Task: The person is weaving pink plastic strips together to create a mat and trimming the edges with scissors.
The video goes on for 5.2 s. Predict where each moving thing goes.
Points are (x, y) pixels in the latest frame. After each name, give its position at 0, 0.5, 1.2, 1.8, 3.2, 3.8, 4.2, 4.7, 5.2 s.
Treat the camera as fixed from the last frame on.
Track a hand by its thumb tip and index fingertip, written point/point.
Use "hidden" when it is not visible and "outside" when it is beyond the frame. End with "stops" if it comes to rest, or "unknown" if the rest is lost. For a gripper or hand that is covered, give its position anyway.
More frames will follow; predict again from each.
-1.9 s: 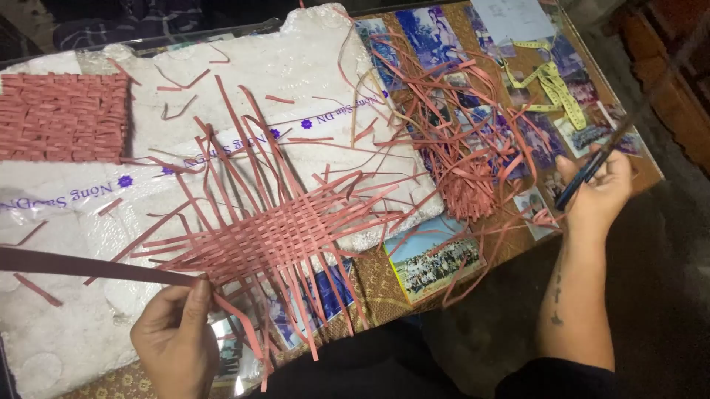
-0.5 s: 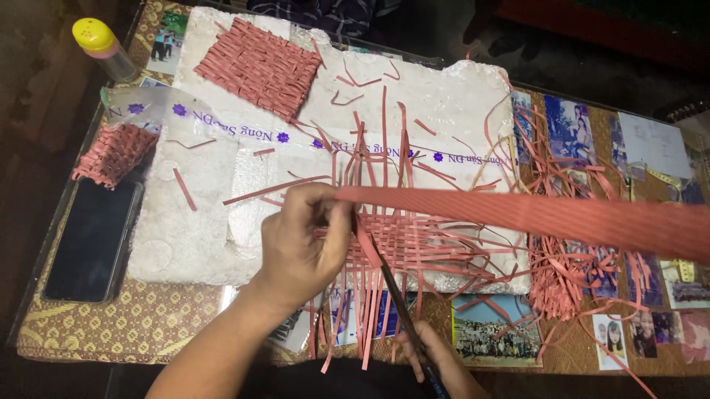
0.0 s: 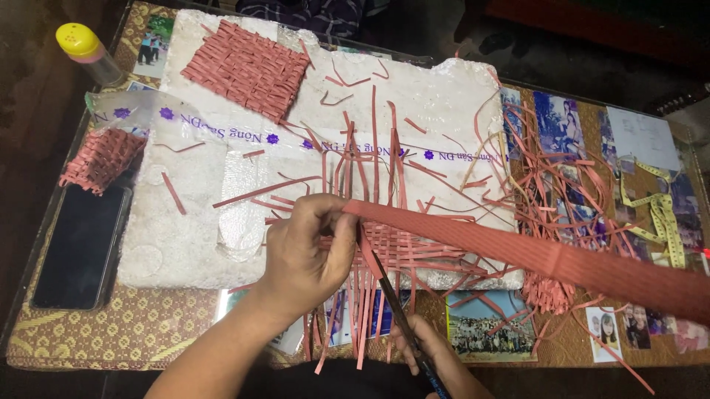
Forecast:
long pink plastic strip: (466, 235) (467, 247) (467, 271) (463, 287) (475, 248) (358, 153) (359, 152) (362, 152) (349, 153)
left hand: (350, 217)/(342, 211) (356, 218)/(351, 216) (360, 221)/(355, 216) (358, 225)/(353, 220) (363, 224)/(357, 220) (363, 215)/(357, 215) stops
right hand: (431, 380)/(386, 331) (435, 384)/(386, 325) (396, 315)/(387, 330) (403, 339)/(389, 324) (427, 374)/(405, 316) (410, 332)/(395, 337) (407, 366)/(397, 341) (401, 367)/(399, 347) (398, 389)/(399, 346)

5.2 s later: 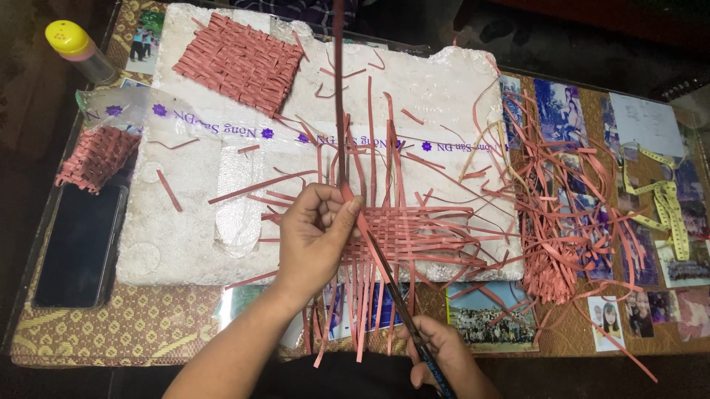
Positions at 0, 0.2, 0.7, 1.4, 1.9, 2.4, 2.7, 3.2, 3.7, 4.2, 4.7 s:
long pink plastic strip: (341, 144) (338, 145) (365, 164) (372, 181) (361, 171) (329, 169) (332, 167) (333, 189) (346, 212) (345, 209) (344, 204)
left hand: (356, 207)/(349, 206) (356, 207)/(347, 208) (374, 227)/(367, 233) (377, 234)/(369, 240) (374, 232)/(369, 239) (349, 215)/(346, 209) (352, 208)/(347, 203) (353, 223)/(348, 232) (351, 233)/(341, 253) (356, 232)/(342, 248) (363, 233)/(347, 247)
right hand: (397, 380)/(398, 338) (396, 366)/(395, 337) (407, 321)/(397, 330) (427, 369)/(405, 338) (407, 367)/(408, 335) (412, 371)/(407, 339) (400, 373)/(405, 339) (406, 356)/(409, 340) (421, 368)/(395, 336) (406, 366)/(402, 338) (400, 370)/(407, 340)

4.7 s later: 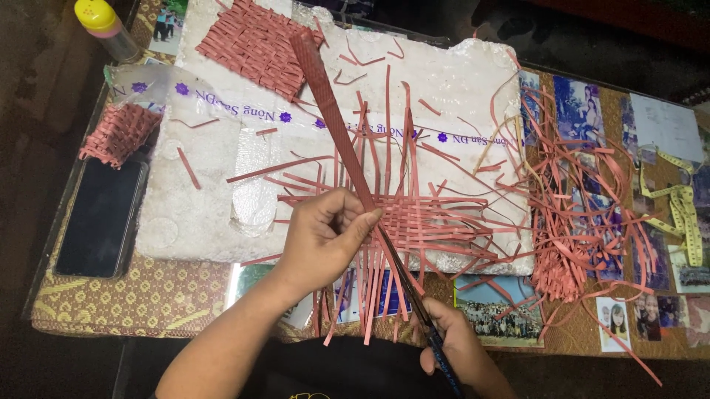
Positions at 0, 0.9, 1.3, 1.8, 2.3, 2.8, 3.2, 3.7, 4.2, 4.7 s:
large scissors with blue-black handles: (423, 314) (417, 307) (424, 320) (424, 320) (431, 322) (435, 322) (431, 316) (429, 316) (422, 322) (424, 322)
long pink plastic strip: (361, 186) (331, 184) (363, 200) (363, 203) (369, 210) (372, 214) (376, 209) (373, 211) (362, 218) (381, 241)
left hand: (378, 216)/(362, 229) (348, 207)/(338, 231) (374, 219)/(359, 244) (379, 221)/(359, 243) (383, 227)/(374, 240) (388, 232)/(378, 245) (383, 226)/(392, 209) (378, 223)/(388, 233) (343, 189)/(339, 187) (369, 213)/(355, 232)
right hand: (405, 356)/(414, 327) (419, 345)/(407, 316) (441, 361)/(396, 313) (421, 349)/(398, 295) (416, 354)/(408, 313) (436, 371)/(414, 286) (417, 344)/(419, 324) (417, 317)/(409, 327) (413, 337)/(405, 325) (417, 349)/(416, 294)

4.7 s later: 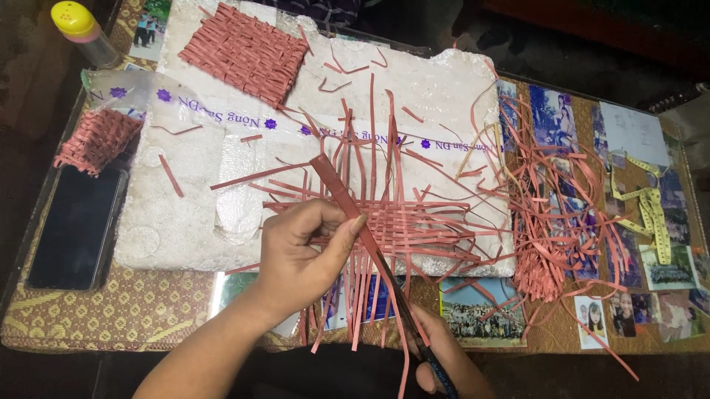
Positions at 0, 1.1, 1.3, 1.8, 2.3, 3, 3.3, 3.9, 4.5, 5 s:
large scissors with blue-black handles: (413, 327) (410, 327) (411, 327) (409, 329) (403, 337) stops
long pink plastic strip: (372, 247) (376, 256) (376, 256) (375, 259) (359, 264) (374, 274) (377, 278) (382, 293) (384, 300) (383, 300)
left hand: (359, 220)/(346, 239) (369, 235)/(358, 251) (371, 233)/(362, 248) (366, 236)/(358, 249) (326, 204)/(320, 179) (356, 218)/(354, 200) (358, 216)/(353, 196) (367, 230)/(365, 213) (367, 233)/(364, 218) (356, 227)/(357, 216)
right hand: (407, 354)/(405, 299) (419, 361)/(378, 304) (394, 353)/(389, 302) (398, 359)/(392, 322) (400, 366)/(383, 327) (407, 364)/(382, 322) (385, 362)/(382, 319) (412, 366)/(383, 334) (395, 361)/(385, 333) (392, 363)/(383, 331)

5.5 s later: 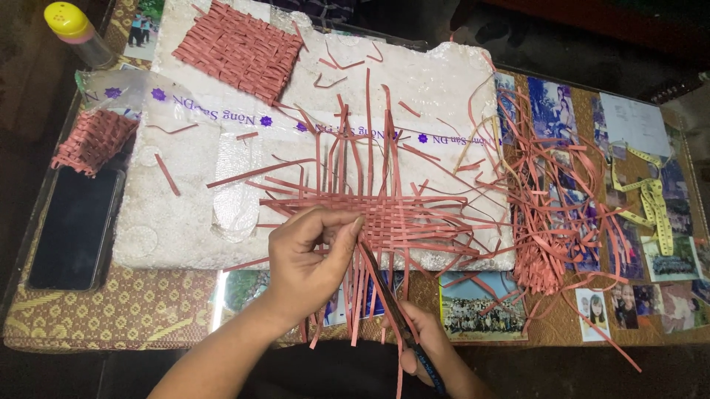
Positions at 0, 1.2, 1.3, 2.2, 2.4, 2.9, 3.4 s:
long pink plastic strip: (382, 299) (379, 318) (378, 318) (377, 314) (375, 316) (372, 315) (377, 318)
left hand: (358, 227)/(359, 219) (351, 261)/(364, 239) (349, 262)/(362, 240) (349, 247)/(364, 228) (346, 251)/(359, 239) (344, 250)/(356, 240) (353, 252)/(364, 241)
right hand: (403, 357)/(383, 327) (430, 361)/(375, 351) (431, 367)/(372, 347) (404, 358)/(376, 346) (408, 353)/(375, 345) (398, 350)/(370, 343) (395, 367)/(377, 347)

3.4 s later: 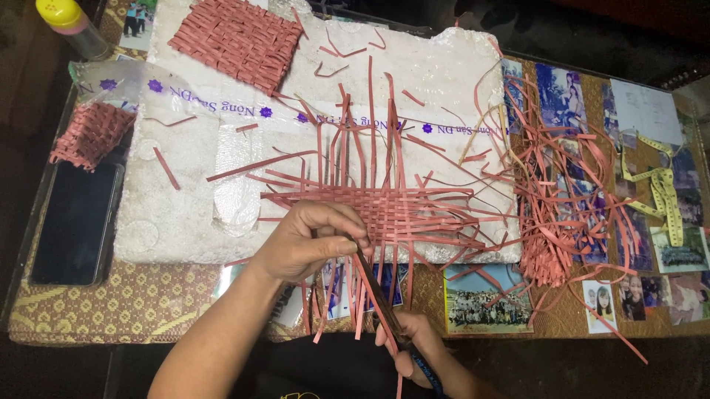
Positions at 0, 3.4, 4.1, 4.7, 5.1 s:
large scissors with blue-black handles: (398, 332) (613, 267) (497, 236) (503, 212) (423, 311)
long pink plastic strip: (379, 314) (206, 161) stops
twisted pink plastic strip: hidden (507, 200) (401, 206) (396, 251) (246, 197)
left hand: (354, 249)/(365, 238) (297, 272)/(303, 265) (393, 314)/(393, 314) (389, 316)/(391, 322) (318, 214)/(327, 219)
right hand: (398, 363)/(379, 342) (582, 286)/(562, 268) (415, 279)/(423, 262) (447, 254)/(448, 235) (445, 350)/(397, 307)

